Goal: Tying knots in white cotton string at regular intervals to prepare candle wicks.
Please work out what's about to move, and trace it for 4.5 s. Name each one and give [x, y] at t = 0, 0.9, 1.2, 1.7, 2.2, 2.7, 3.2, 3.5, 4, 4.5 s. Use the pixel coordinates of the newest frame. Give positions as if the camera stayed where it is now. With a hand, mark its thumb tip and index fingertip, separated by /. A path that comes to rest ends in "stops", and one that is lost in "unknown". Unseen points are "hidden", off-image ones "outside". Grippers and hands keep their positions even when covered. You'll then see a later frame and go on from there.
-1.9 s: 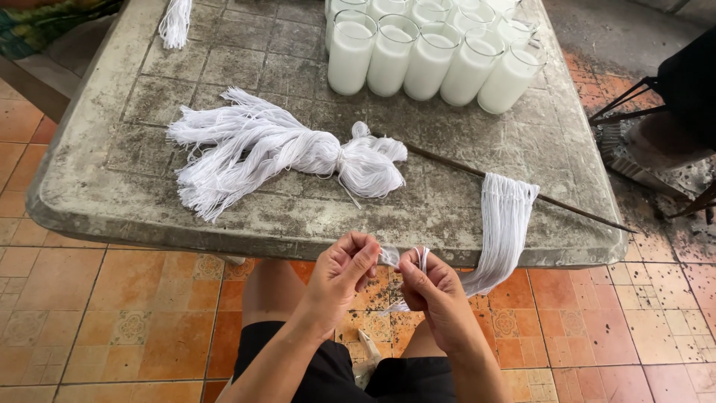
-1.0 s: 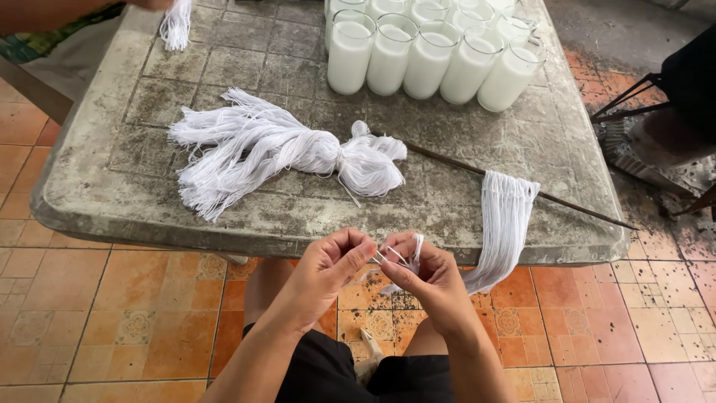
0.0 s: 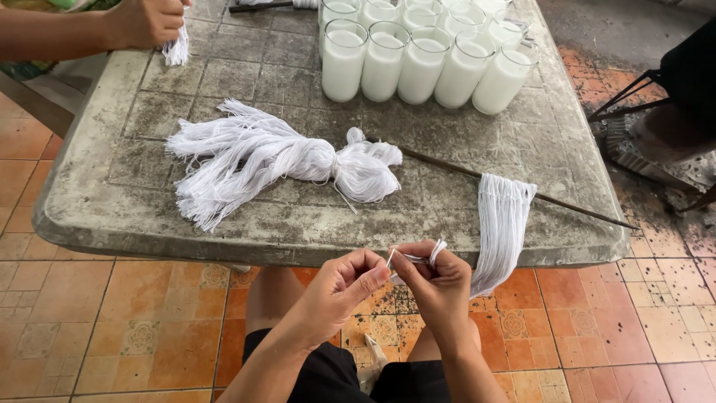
small bunch of knotted white wicks: [436, 252] [411, 264] [417, 261] [418, 246] [405, 258] [418, 255] [407, 271] [417, 269] [398, 274] [402, 275]
single white cotton string: [390, 257] [370, 260] [380, 269] [382, 256] [396, 256] [384, 254] [389, 276] [383, 270] [381, 258] hidden
left hand: [386, 271]/[383, 281] [359, 246]/[361, 255] [373, 269]/[369, 276] [377, 264]/[373, 271] [396, 266]/[392, 263] [381, 260]/[378, 263] [384, 279]/[378, 278] [380, 272]/[376, 276] [370, 274]/[380, 251] [382, 316]/[384, 323]
right hand: [392, 257]/[394, 257] [376, 274]/[375, 278] [396, 266]/[382, 265] [408, 238]/[389, 247] [421, 243]/[376, 232] [390, 264]/[386, 263] [417, 253]/[398, 270] [385, 280]/[382, 278] [405, 272]/[367, 266] [431, 238]/[377, 230]

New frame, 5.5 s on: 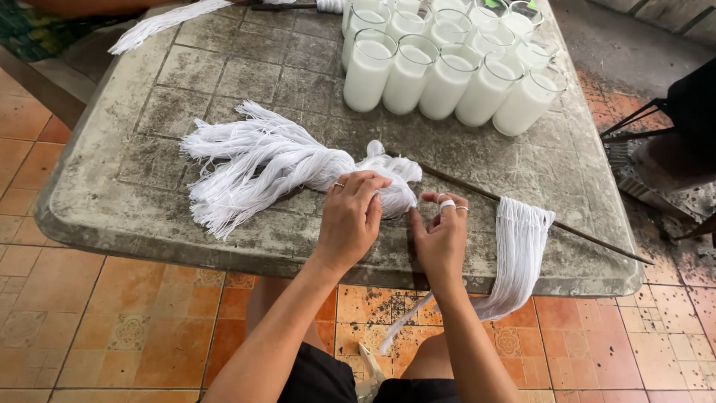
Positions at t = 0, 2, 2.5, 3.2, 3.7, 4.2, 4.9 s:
small bunch of knotted white wicks: [431, 293] [634, 384] [574, 295] [448, 302] [396, 323] [421, 305] [436, 313]
single white cotton string: hidden [523, 386] [461, 231] [396, 250] [460, 279] [461, 281] [468, 292]
left hand: [378, 195]/[390, 183] [429, 236]/[461, 214] [332, 228]/[330, 239] [325, 246]/[314, 243] [337, 276]/[331, 275] [375, 296]/[374, 302] [415, 356]/[429, 303]
right hand: [414, 211]/[425, 202] [523, 347]/[529, 336] [600, 245]/[600, 250] [518, 252]/[510, 236] [378, 293]/[371, 294] [382, 303]/[376, 295] [406, 315]/[391, 320]

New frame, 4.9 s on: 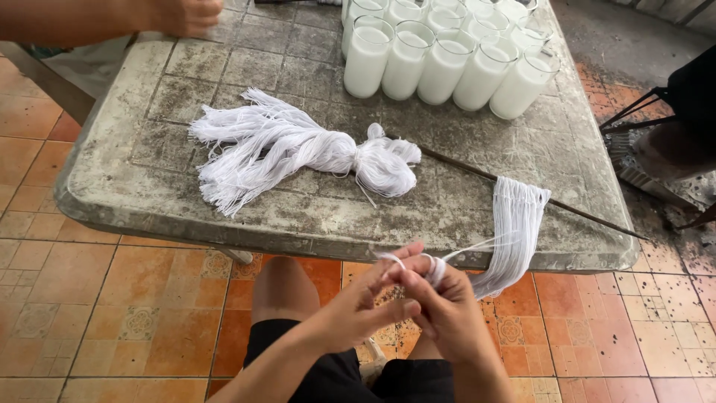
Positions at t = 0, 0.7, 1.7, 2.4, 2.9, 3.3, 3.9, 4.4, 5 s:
small bunch of knotted white wicks: [435, 272] [546, 294] [473, 271] [454, 288] [469, 272] [466, 263] [457, 263] [455, 267] [448, 269]
single white cotton string: [464, 250] [447, 251] [401, 255] [397, 261] [346, 277] [427, 262] [413, 272] [423, 255] [417, 258]
left hand: [415, 307]/[428, 262] [343, 248]/[339, 249] [410, 273]/[407, 268] [413, 281]/[421, 274] [422, 270]/[416, 262] [419, 268]/[413, 261] [416, 274]/[416, 266] [414, 264]/[413, 255] [410, 265]/[406, 264]
right hand: [407, 274]/[393, 280] [570, 259]/[574, 257] [427, 279]/[429, 275] [411, 285]/[405, 273] [432, 275]/[431, 266] [426, 264]/[428, 260] [429, 262]/[429, 272] [429, 263]/[422, 269] [424, 265]/[411, 269]

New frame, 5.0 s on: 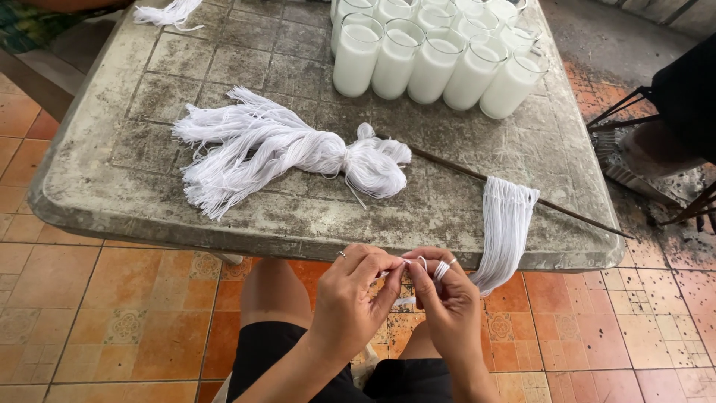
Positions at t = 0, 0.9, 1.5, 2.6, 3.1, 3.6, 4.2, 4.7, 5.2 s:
small bunch of knotted white wicks: [440, 272] [427, 269] [428, 282] [417, 277] [433, 267] [428, 263] [411, 267] [422, 280] [426, 194]
single white cotton string: [408, 261] [391, 263] [390, 270] [404, 289] [407, 265] [410, 273] [387, 267] hidden hidden
left hand: [402, 269]/[397, 267] [379, 253]/[380, 255] [390, 263]/[384, 270] [399, 279]/[388, 278] [399, 272]/[391, 271] [400, 274]/[393, 269] [378, 269]/[382, 242] [384, 316]/[388, 303] [371, 189]/[373, 177]
right hand: [416, 268]/[403, 272] [407, 269]/[398, 272] [434, 260]/[422, 265] [419, 287]/[420, 294] [416, 269]/[404, 283] [415, 278]/[407, 266] [410, 267]/[383, 275] [453, 223]/[435, 218] [395, 196]/[400, 192]

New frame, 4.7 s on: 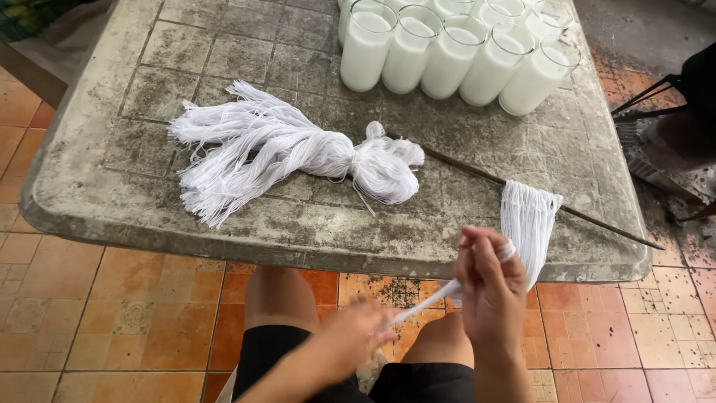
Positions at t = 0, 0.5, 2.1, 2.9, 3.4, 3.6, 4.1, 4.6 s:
small bunch of knotted white wicks: [436, 297] [443, 202] hidden [476, 265] [447, 277] [447, 274] [424, 307] [421, 307]
single white cotton string: hidden hidden hidden [390, 299] [402, 281] [398, 277] [389, 278] [390, 273]
left hand: [394, 329]/[398, 315] [384, 196]/[386, 184] [406, 216]/[410, 178] [380, 272]/[372, 293] [327, 241]/[337, 250] [384, 312]/[389, 326] [381, 278]/[398, 288] [386, 288]/[396, 299]
right hand: [474, 241]/[455, 233] [408, 202]/[415, 199] unknown

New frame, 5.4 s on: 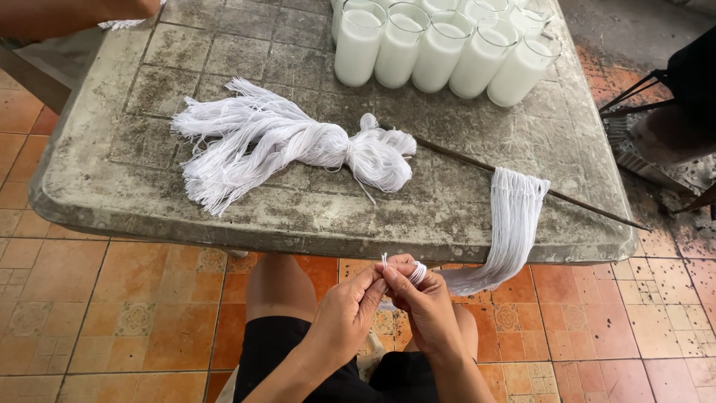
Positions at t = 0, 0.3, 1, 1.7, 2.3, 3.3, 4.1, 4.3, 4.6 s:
small bunch of knotted white wicks: [417, 273] [418, 275] [465, 280] [531, 291] [475, 275] [436, 261] [434, 253] [434, 255] [428, 251]
single white cotton string: [385, 262] [383, 263] [415, 258] [419, 253] [356, 274] [347, 299] [410, 254] [402, 254] [400, 256]
left hand: [387, 283]/[398, 267] [380, 269]/[374, 261] [338, 270]/[349, 284] [305, 241]/[300, 248] [344, 266]/[342, 264] [393, 264]/[394, 259] [401, 254]/[399, 253] [404, 257]/[399, 257] [390, 249]/[389, 259]
right hand: [387, 273]/[376, 270] [386, 274]/[382, 279] [518, 238]/[512, 240] [569, 256]/[563, 256] [437, 278]/[441, 252] [407, 268]/[411, 263] [412, 260]/[415, 260] [409, 259]/[408, 256] [409, 253]/[406, 258]

